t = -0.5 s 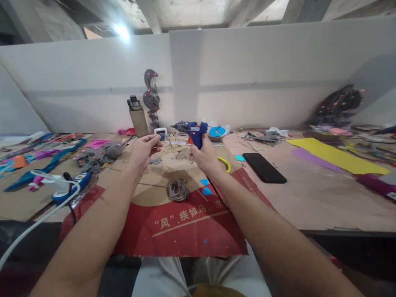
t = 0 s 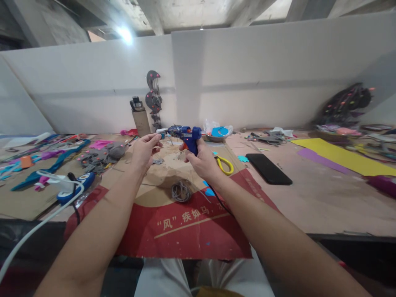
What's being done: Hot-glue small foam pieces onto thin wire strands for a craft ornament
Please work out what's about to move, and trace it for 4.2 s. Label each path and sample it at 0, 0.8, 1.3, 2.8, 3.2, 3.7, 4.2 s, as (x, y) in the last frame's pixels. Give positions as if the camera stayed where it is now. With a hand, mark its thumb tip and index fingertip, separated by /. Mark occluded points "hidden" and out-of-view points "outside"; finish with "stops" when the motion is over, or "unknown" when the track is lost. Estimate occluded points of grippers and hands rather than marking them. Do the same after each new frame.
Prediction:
blue hot glue gun: (188, 134) (186, 137) (186, 137) (186, 137) (186, 137) (191, 147) (184, 161)
small blue foam piece on wire strand: (163, 135) (162, 136) (164, 136) (165, 136) (163, 136) (164, 137) (178, 143)
left hand: (162, 135)/(160, 136) (162, 135)/(161, 134) (164, 135)/(162, 135) (164, 135)/(162, 135) (163, 135)/(161, 135) (163, 135)/(161, 135) (178, 143)/(176, 144)
right hand: (188, 152)/(183, 144) (186, 153)/(182, 145) (187, 154)/(182, 147) (187, 154)/(183, 147) (186, 154)/(183, 148) (190, 156)/(193, 154) (180, 146)/(186, 139)

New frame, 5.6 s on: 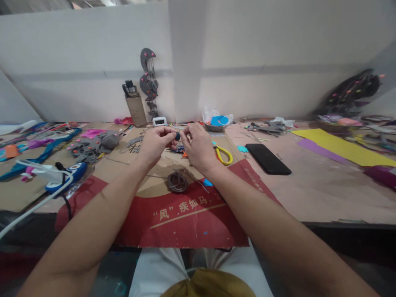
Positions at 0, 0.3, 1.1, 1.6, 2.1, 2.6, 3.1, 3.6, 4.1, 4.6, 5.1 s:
blue hot glue gun: (181, 149) (181, 149) (181, 149) (181, 149) (181, 149) (181, 149) (187, 149) (193, 115) (195, 39) (197, 87) (186, 126)
small blue foam piece on wire strand: (178, 136) (178, 136) (180, 138) (176, 137) (174, 133) (164, 129) (153, 123) (156, 123) (157, 128) stops
left hand: (179, 133)/(178, 134) (179, 133)/(177, 135) (181, 139)/(183, 137) (176, 136)/(177, 138) (174, 131)/(173, 132) (162, 126)/(160, 126) (152, 121)/(150, 120) (153, 123)/(152, 124) (155, 125)/(154, 126) stops
right hand: (182, 132)/(184, 137) (182, 132)/(183, 137) (182, 134)/(183, 137) (183, 135)/(181, 137) (180, 139)/(178, 144) (180, 138)/(179, 144) (190, 160)/(192, 156) (190, 130)/(191, 127) (185, 58)/(178, 66) (192, 102)/(191, 106) (183, 141)/(181, 139)

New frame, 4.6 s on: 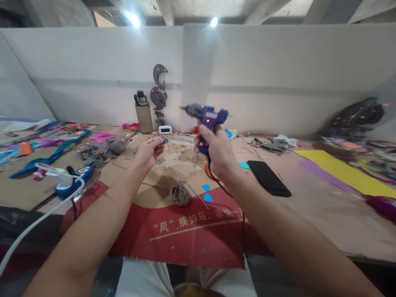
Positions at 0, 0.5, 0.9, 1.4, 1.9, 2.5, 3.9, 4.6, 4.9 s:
blue hot glue gun: (207, 117) (194, 146) (193, 146) (194, 147) (193, 147) (193, 147) (194, 148) (191, 155) (192, 162)
small blue foam piece on wire strand: (165, 141) (163, 140) (167, 140) (170, 141) (170, 141) (170, 141) (169, 140) (171, 141) (175, 142)
left hand: (163, 139)/(162, 139) (162, 138)/(160, 139) (165, 139)/(164, 139) (170, 140)/(168, 141) (171, 140)/(168, 141) (172, 140)/(169, 142) (170, 139)/(167, 140) (171, 141)/(168, 141) (175, 142)/(173, 142)
right hand: (201, 124)/(199, 126) (189, 157)/(187, 153) (189, 157)/(188, 152) (189, 156)/(187, 153) (188, 157)/(187, 156) (188, 157)/(188, 157) (189, 157)/(188, 152) (189, 161)/(193, 166) (192, 158)/(199, 161)

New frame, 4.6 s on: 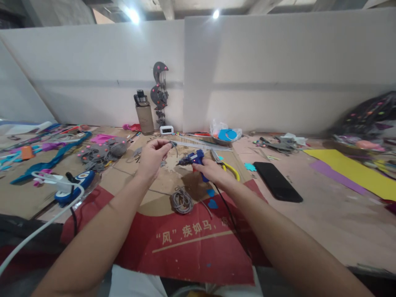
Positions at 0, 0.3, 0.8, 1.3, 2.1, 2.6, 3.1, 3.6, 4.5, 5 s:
blue hot glue gun: (194, 158) (196, 166) (187, 166) stops
small blue foam piece on wire strand: (173, 144) (178, 146) (178, 148) (179, 148) (179, 150) (181, 152) (183, 158) (185, 160) (180, 154) (165, 142)
left hand: (173, 144)/(170, 145) (178, 146)/(175, 145) (177, 147)/(177, 147) (177, 146)/(176, 148) (179, 149)/(176, 149) (180, 151)/(179, 150) (181, 154)/(183, 155) (185, 160)/(185, 160) (179, 153)/(179, 154) (164, 141)/(162, 141)
right hand: (193, 164)/(197, 169) (196, 162)/(203, 164) (180, 151)/(183, 151) (182, 150)/(180, 156) (183, 149)/(184, 157) (185, 150)/(184, 154) (188, 156)/(186, 158) (188, 158)/(186, 160) (185, 156)/(186, 163) (191, 151)/(190, 156)

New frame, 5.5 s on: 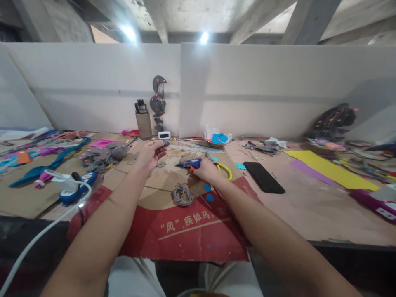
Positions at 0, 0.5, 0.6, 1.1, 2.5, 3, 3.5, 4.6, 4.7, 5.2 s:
blue hot glue gun: (192, 164) (191, 149) (190, 149) (189, 150) (190, 150) (190, 150) hidden (190, 166) stops
small blue foam piece on wire strand: (166, 144) (166, 147) (166, 147) (169, 148) (172, 148) (171, 148) (171, 147) (184, 152) stops
left hand: (164, 142)/(163, 143) (164, 146)/(162, 145) (165, 146)/(163, 146) (168, 147)/(165, 148) (172, 147)/(170, 148) (170, 146)/(168, 147) (170, 146)/(169, 146) (186, 152)/(184, 152) stops
right hand: (196, 170)/(197, 167) (190, 160)/(187, 152) (189, 161)/(187, 153) (190, 160)/(186, 155) (189, 159)/(187, 149) (189, 159)/(187, 150) unknown

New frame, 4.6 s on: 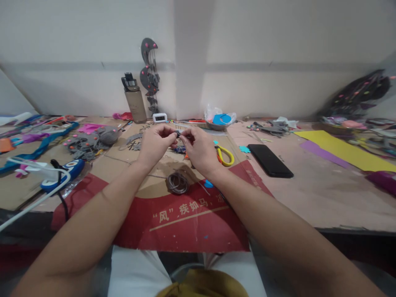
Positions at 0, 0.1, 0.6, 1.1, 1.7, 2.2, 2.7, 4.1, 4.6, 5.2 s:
blue hot glue gun: (181, 149) (181, 149) (181, 149) (181, 149) (181, 149) (181, 149) (181, 149) hidden (187, 117) (182, 121)
small blue foam piece on wire strand: (178, 134) (178, 135) (178, 135) (178, 135) (181, 138) (182, 135) (180, 134) (153, 119) (157, 123) (158, 122)
left hand: (180, 134)/(178, 134) (180, 133)/(177, 134) (180, 134)/(176, 134) (180, 134)/(178, 135) (182, 136)/(180, 138) (179, 130)/(180, 135) (181, 136)/(181, 136) (150, 118)/(150, 121) (156, 122)/(155, 125) (157, 121)/(156, 124)

